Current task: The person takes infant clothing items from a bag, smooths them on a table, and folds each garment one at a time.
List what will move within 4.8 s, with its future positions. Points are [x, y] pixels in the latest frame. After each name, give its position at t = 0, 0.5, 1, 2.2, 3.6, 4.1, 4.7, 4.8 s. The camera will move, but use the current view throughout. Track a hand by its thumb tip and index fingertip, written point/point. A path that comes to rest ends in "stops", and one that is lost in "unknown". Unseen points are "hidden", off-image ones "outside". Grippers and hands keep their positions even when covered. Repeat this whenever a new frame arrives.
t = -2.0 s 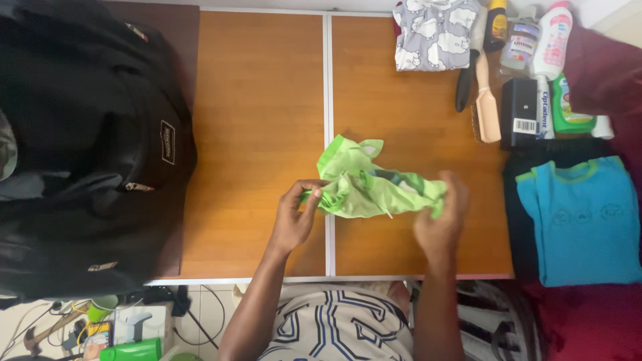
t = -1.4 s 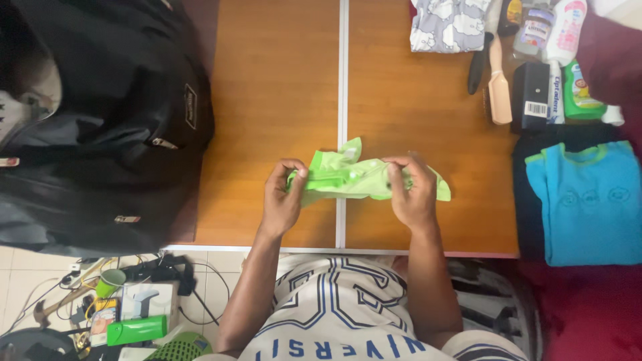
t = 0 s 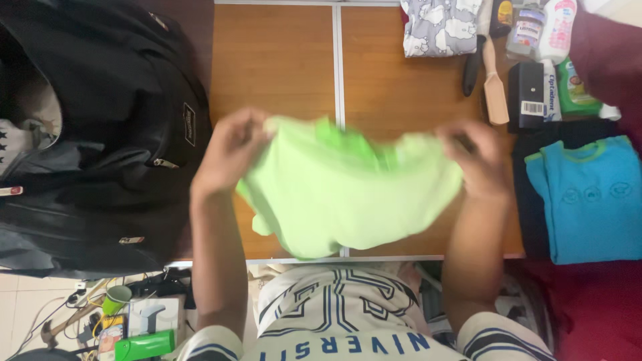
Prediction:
light green baby bodysuit: [351, 191] [343, 161] [343, 159] [350, 158] [353, 155] [357, 170] [344, 154] [344, 155]
left hand: [270, 141]/[270, 140] [293, 142]/[287, 124] [309, 193]/[286, 159] [311, 218]/[316, 198] [300, 208]/[304, 192] [344, 160]/[323, 138] [339, 141]/[309, 108] [339, 139]/[309, 107]
right hand: [447, 153]/[444, 140] [391, 131]/[398, 110] [374, 147]/[387, 114] [400, 206]/[413, 190] [370, 235]/[375, 223] [321, 251]/[319, 236] [350, 132]/[344, 114] [352, 113]/[351, 87]

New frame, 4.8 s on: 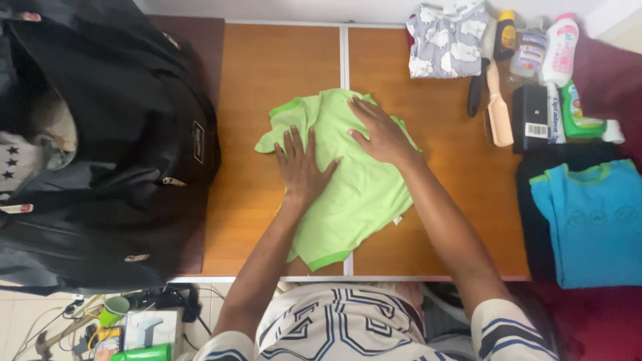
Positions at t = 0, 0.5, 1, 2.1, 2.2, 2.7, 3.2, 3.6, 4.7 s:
light green baby bodysuit: [343, 176] [345, 162] [357, 164] [350, 188] [349, 188] [345, 187] [340, 171] [341, 158] [341, 158]
left hand: [338, 161]/[308, 128] [369, 206]/[352, 164] [344, 216]/[356, 177] [298, 222]/[282, 203] [297, 209]/[277, 186] [313, 157]/[297, 128] [297, 151]/[291, 121] [300, 144]/[282, 118] [292, 111]/[273, 86]
right hand: [351, 135]/[350, 110] [361, 130]/[370, 97] [392, 162]/[424, 137] [385, 206]/[409, 182] [383, 214]/[407, 189] [376, 219]/[396, 199] [366, 147]/[386, 119] [364, 138]/[383, 108] [366, 122]/[384, 92]

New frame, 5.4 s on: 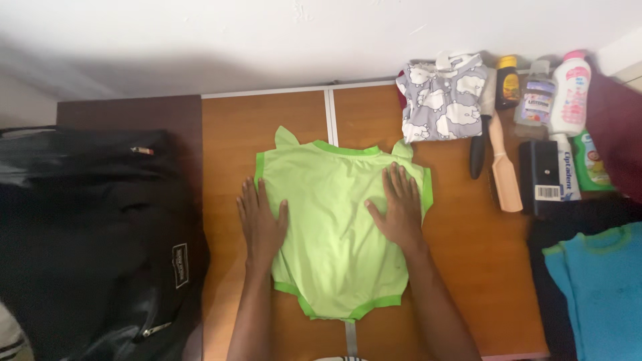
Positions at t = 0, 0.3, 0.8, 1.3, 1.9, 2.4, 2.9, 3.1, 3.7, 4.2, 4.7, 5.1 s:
light green baby bodysuit: [341, 228] [341, 228] [341, 228] [341, 228] [341, 228] [341, 228] [345, 249] [342, 255] [323, 262] [325, 267] [322, 263] [324, 275]
left hand: [286, 203]/[260, 181] [330, 263]/[312, 229] [349, 310]/[325, 268] [353, 314]/[325, 268] [364, 329]/[329, 282] outside/[394, 329] [406, 319]/[399, 317] [406, 329]/[397, 327] [371, 339]/[375, 348] [375, 342]/[372, 327] outside/[351, 344] [284, 332]/[272, 326]
right hand: [368, 202]/[386, 170] [391, 211]/[409, 182] [394, 206]/[414, 174] [393, 208]/[412, 175] [394, 211]/[412, 177] [426, 202]/[439, 188] [426, 194]/[431, 194] [422, 188]/[428, 186] [346, 205]/[353, 194] [351, 215]/[354, 194] [343, 213]/[349, 192] [271, 221]/[275, 209]

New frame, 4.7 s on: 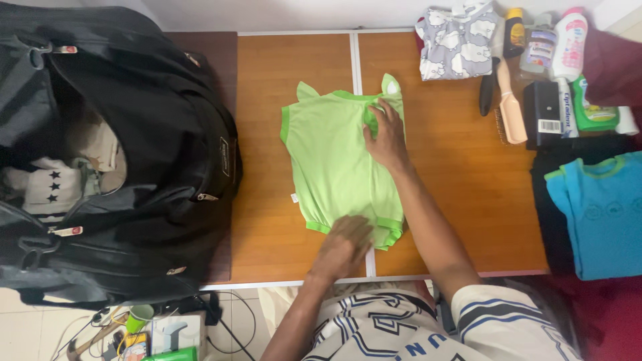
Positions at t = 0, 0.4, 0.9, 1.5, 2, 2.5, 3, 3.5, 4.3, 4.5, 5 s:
light green baby bodysuit: [345, 165] [349, 167] [354, 168] [362, 169] [363, 172] [367, 170] [364, 182] [362, 199] [366, 184] [366, 178] [363, 169]
left hand: [369, 243]/[370, 226] [312, 216]/[301, 211] [327, 220]/[318, 216] [348, 229]/[349, 219] [342, 239]/[340, 218] [323, 244]/[337, 223] [331, 252]/[335, 239] [329, 257]/[333, 249] [340, 186]/[332, 166] [334, 171]/[327, 154] [326, 155]/[319, 144]
right hand: [363, 128]/[370, 107] [301, 127]/[305, 117] [293, 122]/[298, 109] [360, 114]/[365, 102] [373, 133]/[375, 116] [394, 180]/[383, 164] [405, 243]/[395, 227] [411, 254]/[406, 241] [402, 182]/[398, 172] [407, 171]/[403, 157] [403, 152]/[401, 148]

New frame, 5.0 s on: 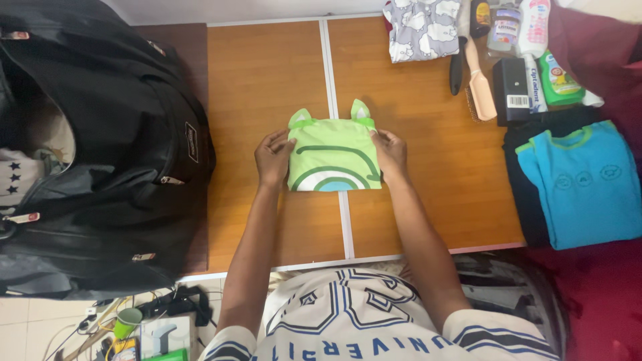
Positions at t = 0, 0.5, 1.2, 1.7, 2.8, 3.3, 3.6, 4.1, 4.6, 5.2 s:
light green baby bodysuit: [334, 153] [333, 153] [328, 153] [328, 156] [334, 181] stops
left hand: [294, 141]/[287, 131] [300, 145]/[289, 130] [330, 163]/[314, 130] [333, 189]/[319, 155] [330, 200]/[327, 170] [333, 198]/[318, 164] [333, 189]/[325, 160] [336, 197]/[322, 168] [324, 234]/[301, 202] [314, 241]/[301, 214]
right hand: [372, 134]/[370, 131] [372, 137]/[379, 124] [330, 156]/[336, 126] [338, 179]/[337, 155] [339, 188]/[332, 163] [334, 190]/[347, 158] [336, 187]/[331, 161] [337, 193]/[339, 167] [357, 231]/[366, 199] [357, 237]/[359, 205]

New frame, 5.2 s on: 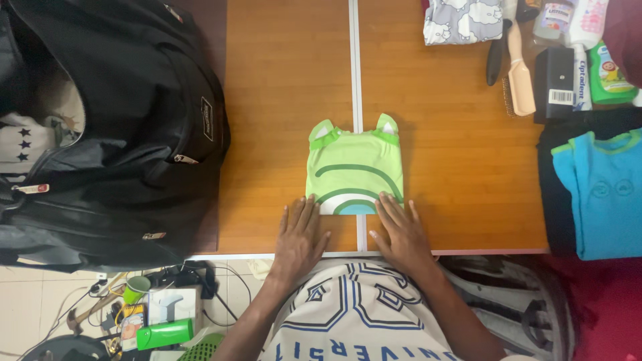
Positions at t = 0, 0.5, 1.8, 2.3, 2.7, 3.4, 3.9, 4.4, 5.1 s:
light green baby bodysuit: [354, 172] [354, 172] [354, 172] [358, 180] [412, 193] [332, 193] [333, 201] [331, 197] outside
left hand: [327, 232]/[315, 204] [356, 216]/[337, 180] [382, 226]/[386, 207] [395, 212]/[394, 198] [434, 206]/[436, 195] [292, 228]/[294, 219] [299, 212]/[290, 213] [304, 210]/[310, 206] [583, 196]/[584, 184]
right hand: [372, 232]/[377, 199] [358, 219]/[363, 190] [388, 206]/[399, 192] [412, 197]/[399, 193] [433, 201]/[423, 183] [341, 209]/[346, 177] [364, 221]/[373, 204] [368, 224]/[374, 205] outside

